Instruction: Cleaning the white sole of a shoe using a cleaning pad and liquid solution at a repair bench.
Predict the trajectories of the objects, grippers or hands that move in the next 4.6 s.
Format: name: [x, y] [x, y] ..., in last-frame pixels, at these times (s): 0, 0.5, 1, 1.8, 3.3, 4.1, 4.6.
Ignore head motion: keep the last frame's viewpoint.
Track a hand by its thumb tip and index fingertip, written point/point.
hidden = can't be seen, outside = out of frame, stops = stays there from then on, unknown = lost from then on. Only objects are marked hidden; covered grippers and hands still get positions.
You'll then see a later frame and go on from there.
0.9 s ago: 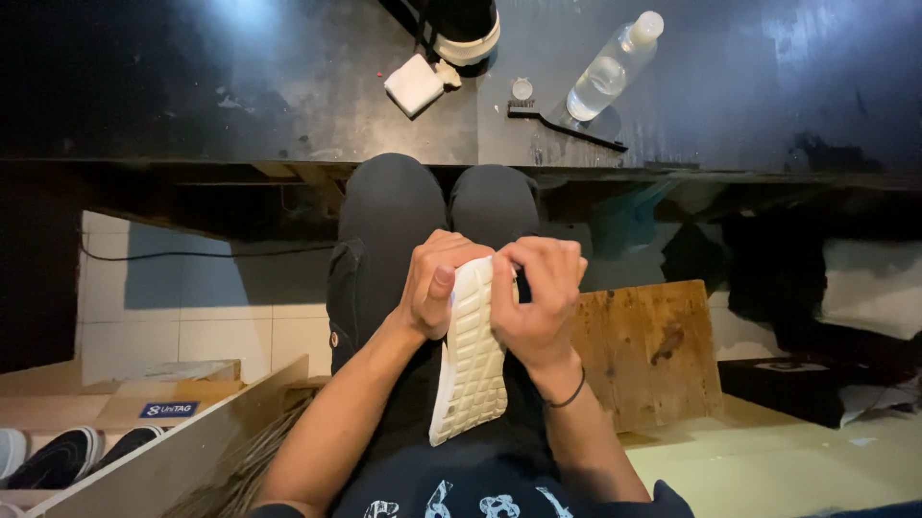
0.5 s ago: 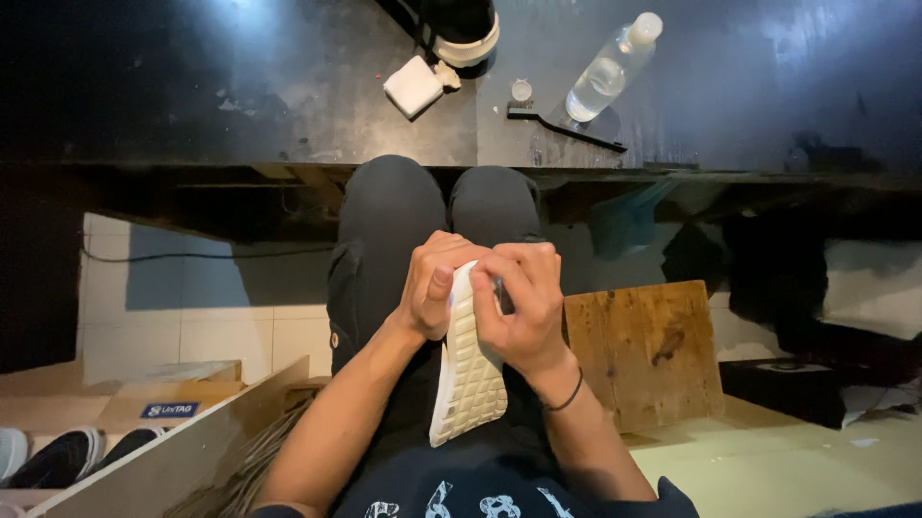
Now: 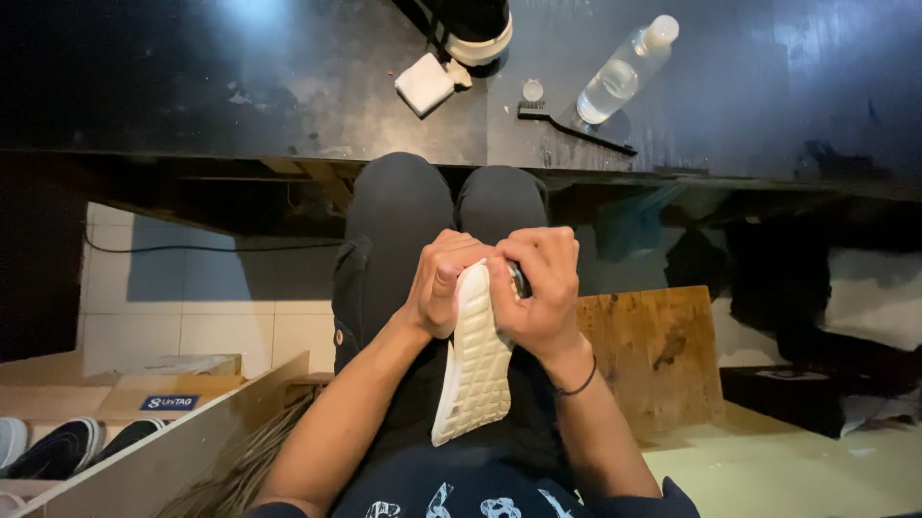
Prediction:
left hand: [445, 262]/[488, 290] [440, 275]/[478, 289] [441, 277]/[470, 289] [421, 277]/[510, 274] [436, 264]/[513, 269] stops
right hand: [494, 256]/[495, 261] [472, 280]/[474, 281] [476, 266]/[476, 275] [488, 290]/[490, 290] [474, 316]/[478, 322] [498, 304]/[503, 308] [481, 316]/[485, 319]

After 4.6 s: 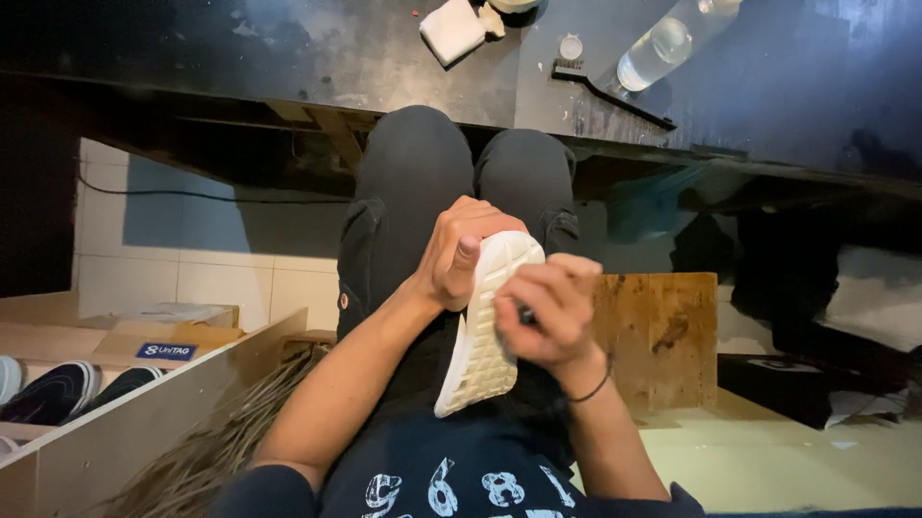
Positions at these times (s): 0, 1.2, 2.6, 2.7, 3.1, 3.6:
black sneaker with white treaded sole: [484, 327] [481, 322] [508, 309] stops
small white cleaning pad piece: hidden [592, 265] outside outside outside outside
left hand: [462, 235]/[533, 247] [457, 220]/[516, 243] [507, 179]/[555, 219] [505, 179]/[556, 217] [505, 174]/[556, 214] [510, 184]/[550, 222]
right hand: [498, 292]/[503, 296] [599, 262]/[596, 267] outside outside [730, 12]/outside [720, 21]/[781, 3]

